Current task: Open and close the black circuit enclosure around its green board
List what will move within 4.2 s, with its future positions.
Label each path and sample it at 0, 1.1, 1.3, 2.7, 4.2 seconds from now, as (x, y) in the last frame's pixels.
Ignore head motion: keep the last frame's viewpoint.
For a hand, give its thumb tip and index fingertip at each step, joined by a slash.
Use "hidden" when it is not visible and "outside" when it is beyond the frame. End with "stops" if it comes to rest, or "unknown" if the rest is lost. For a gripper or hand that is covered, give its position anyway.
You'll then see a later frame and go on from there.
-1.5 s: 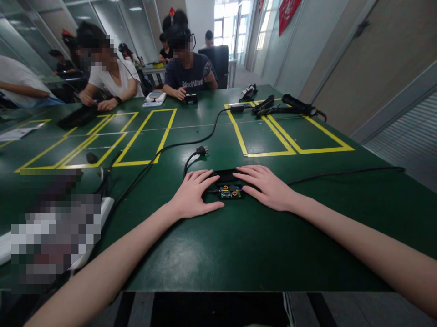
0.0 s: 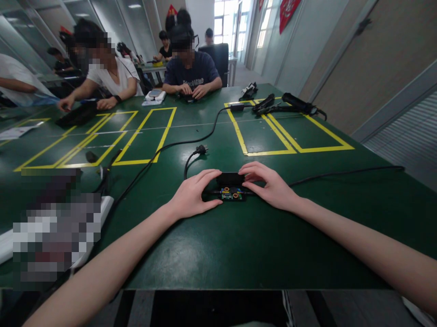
black plastic enclosure lid: (231, 179) (232, 192) (231, 192) (231, 190) (232, 194)
left hand: (220, 201)/(223, 174) (219, 201)/(223, 193) (219, 202)/(226, 191) (224, 201)/(225, 189) (231, 206)/(221, 197)
right hand: (244, 183)/(238, 178) (241, 206)/(244, 197) (241, 204)/(243, 195) (239, 201)/(235, 191) (239, 204)/(232, 191)

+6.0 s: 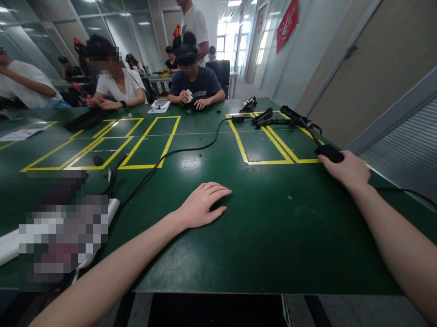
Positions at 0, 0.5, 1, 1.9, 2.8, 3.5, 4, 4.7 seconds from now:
green circuit board with black power cord: hidden hidden hidden (292, 160) (254, 179) (253, 180) (252, 183) (238, 211)
black plastic enclosure lid: (330, 152) hidden hidden (291, 155) (225, 190) (222, 190) (226, 198) (225, 190)
black plastic enclosure base: (328, 157) hidden hidden (285, 163) (224, 196) (225, 210) (227, 220) (227, 219)
left hand: (225, 208)/(233, 195) (225, 207)/(231, 200) (225, 208)/(229, 203) (225, 208)/(230, 202) (206, 196)/(219, 193) (212, 201)/(215, 200) (212, 209)/(218, 207) (228, 212)/(214, 203)

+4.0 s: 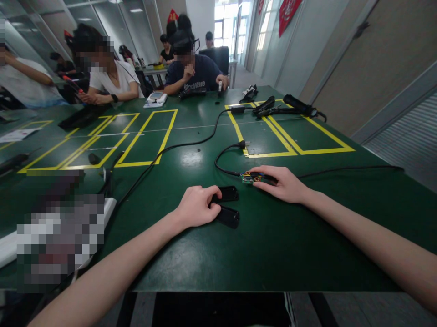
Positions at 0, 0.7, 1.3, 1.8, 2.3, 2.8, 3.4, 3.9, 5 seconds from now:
green circuit board with black power cord: (252, 178) (237, 208) (234, 203) (232, 203) (230, 203) (227, 204) (227, 201) (226, 194) (226, 187)
black plastic enclosure base: (227, 216) (227, 216) (227, 215) (227, 215) (225, 212) (225, 193) stops
left hand: (212, 206)/(218, 203) (227, 210)/(213, 200) (219, 207)/(218, 203) (226, 220)/(220, 186) (216, 202)/(215, 186) (215, 208)/(214, 193) (213, 203)/(214, 191) (213, 196)/(213, 188) (210, 186)/(204, 192)
right hand: (253, 183)/(246, 176) (241, 214)/(230, 204) (238, 208)/(228, 197) (235, 204)/(229, 199) (235, 212)/(223, 189) (238, 210)/(225, 197) (236, 205)/(224, 196) (234, 198)/(224, 189) (245, 185)/(244, 189)

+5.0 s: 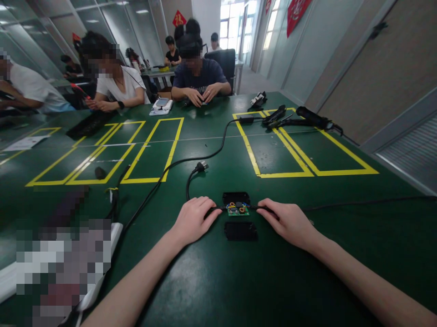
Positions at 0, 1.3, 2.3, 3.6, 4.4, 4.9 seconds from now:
green circuit board with black power cord: (238, 210) (242, 229) (241, 228) (242, 230) (242, 230) hidden
black plastic enclosure lid: (236, 197) (236, 197) (236, 196) (241, 212) (242, 213) (244, 226)
black plastic enclosure base: (241, 232) (241, 232) (241, 232) (241, 232) (241, 232) (249, 242)
left hand: (220, 209)/(214, 213) (220, 218)/(208, 231) (225, 213)/(223, 219) (237, 243)/(238, 196) (237, 242)/(239, 206) (238, 237)/(232, 235)
right hand: (258, 209)/(256, 212) (262, 218)/(265, 230) (254, 213)/(241, 199) (255, 217)/(252, 221) (259, 222)/(258, 225) (257, 220)/(269, 230)

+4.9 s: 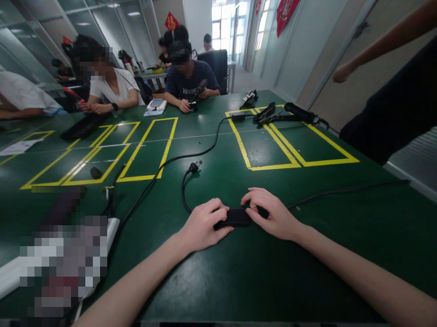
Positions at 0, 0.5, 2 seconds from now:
black plastic enclosure lid: (236, 216) (239, 212) (241, 209)
black plastic enclosure base: (236, 224) (239, 219) (241, 215)
left hand: (230, 227)/(224, 225) (235, 223)/(229, 221) (232, 219)/(231, 219)
right hand: (247, 209)/(258, 217) (260, 197)/(281, 213) (244, 216)/(238, 210)

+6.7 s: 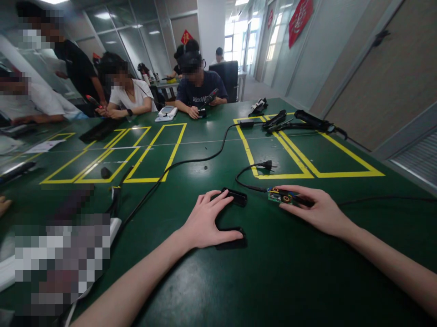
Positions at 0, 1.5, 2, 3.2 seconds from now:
green circuit board with black power cord: (281, 196) (232, 211) stops
black plastic enclosure base: (231, 241) (227, 238) (233, 228) (234, 228)
left hand: (241, 239)/(234, 198) (219, 208)/(223, 199) (220, 208)/(225, 197) (223, 217)/(224, 201)
right hand: (279, 203)/(271, 188) (239, 248)/(233, 243) (248, 210)/(246, 209) (245, 221)/(239, 197)

